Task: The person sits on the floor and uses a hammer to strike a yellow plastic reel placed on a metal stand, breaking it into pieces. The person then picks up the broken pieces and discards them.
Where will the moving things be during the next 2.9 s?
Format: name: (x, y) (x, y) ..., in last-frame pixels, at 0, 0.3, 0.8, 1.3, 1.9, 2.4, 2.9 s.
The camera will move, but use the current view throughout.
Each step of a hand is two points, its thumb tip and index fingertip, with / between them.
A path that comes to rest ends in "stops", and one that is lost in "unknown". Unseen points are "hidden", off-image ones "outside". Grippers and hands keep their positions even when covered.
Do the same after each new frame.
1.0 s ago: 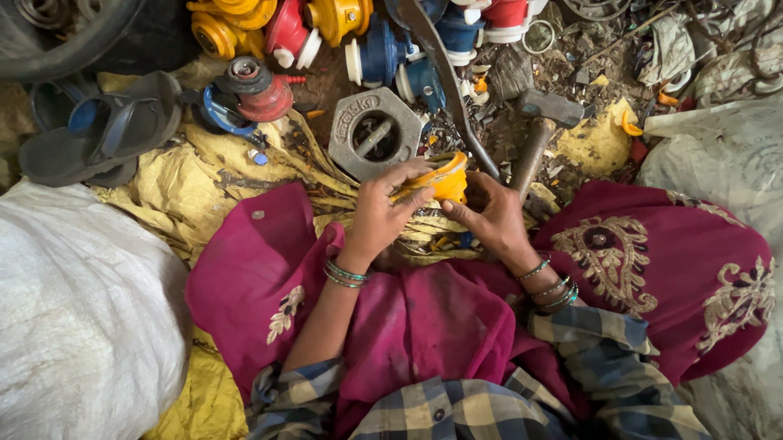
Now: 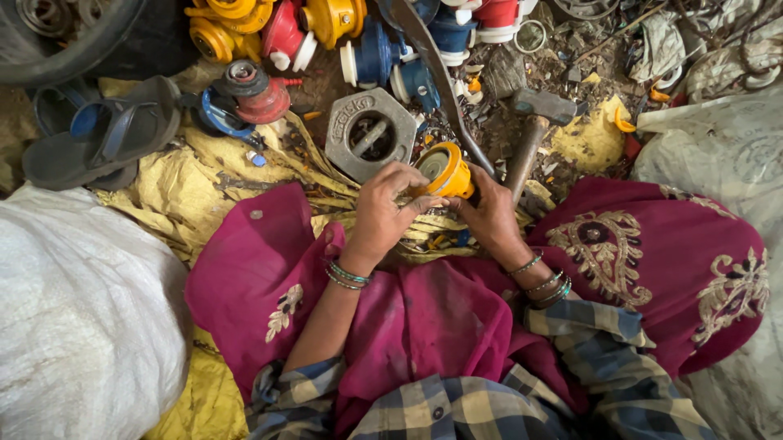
yellow plastic reel: (444, 172) (438, 177) (365, 128) (363, 117) stops
left hand: (438, 201)/(421, 185) (431, 187)/(416, 176) (345, 135)/(340, 122) (438, 236)/(435, 238) (460, 207)/(460, 207) (457, 211)/(459, 209) (484, 254)/(495, 249)
right hand: (443, 201)/(464, 160) (435, 204)/(455, 170) (432, 213)/(432, 189) (468, 178)/(481, 155) (495, 170)/(511, 149) (505, 170)/(511, 153) (496, 182)/(500, 157)

